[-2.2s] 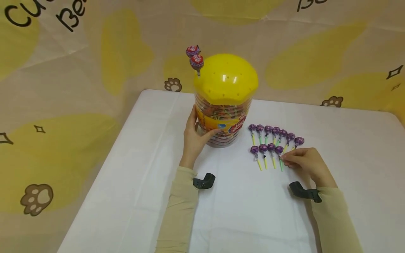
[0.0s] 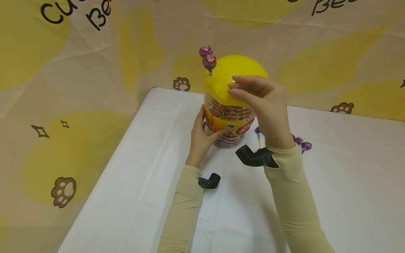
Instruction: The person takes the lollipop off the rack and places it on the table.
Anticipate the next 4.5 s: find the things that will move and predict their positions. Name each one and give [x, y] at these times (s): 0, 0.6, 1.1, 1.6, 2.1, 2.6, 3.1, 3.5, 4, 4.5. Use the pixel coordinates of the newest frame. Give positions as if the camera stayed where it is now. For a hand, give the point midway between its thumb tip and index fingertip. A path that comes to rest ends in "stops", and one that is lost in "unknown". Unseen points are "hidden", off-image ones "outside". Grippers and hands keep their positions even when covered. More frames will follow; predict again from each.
purple lollipop with yellow stick: [209, 63] [209, 63] [209, 63] [208, 60] [211, 56] [219, 64] [234, 77] [247, 90] [268, 114] [289, 133]
right hand: [232, 83] [216, 61] [208, 60] [206, 60] [209, 56] [217, 62] [234, 75] [248, 88] [271, 111] [292, 131]

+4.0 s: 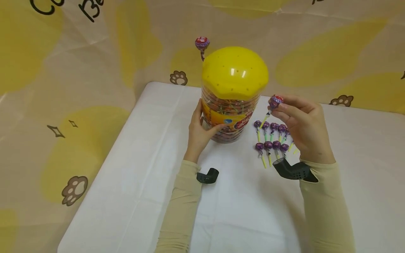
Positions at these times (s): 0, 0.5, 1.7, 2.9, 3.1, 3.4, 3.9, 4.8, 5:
purple lollipop with yellow stick: [275, 103] [295, 121] [297, 151] [292, 153] stops
right hand: [277, 100] [297, 120] [299, 149] [295, 152] [296, 152] [300, 149] [303, 140] [287, 101] [274, 88]

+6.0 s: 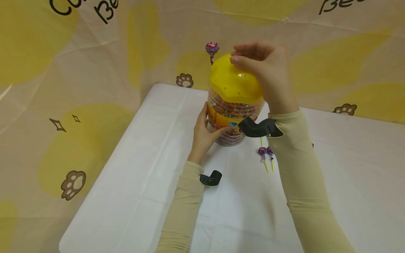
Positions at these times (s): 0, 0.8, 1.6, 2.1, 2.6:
purple lollipop with yellow stick: [212, 49] [211, 48] [214, 41] [246, 52] [293, 102]
right hand: [230, 53] [207, 47] [210, 39] [242, 50] [292, 100]

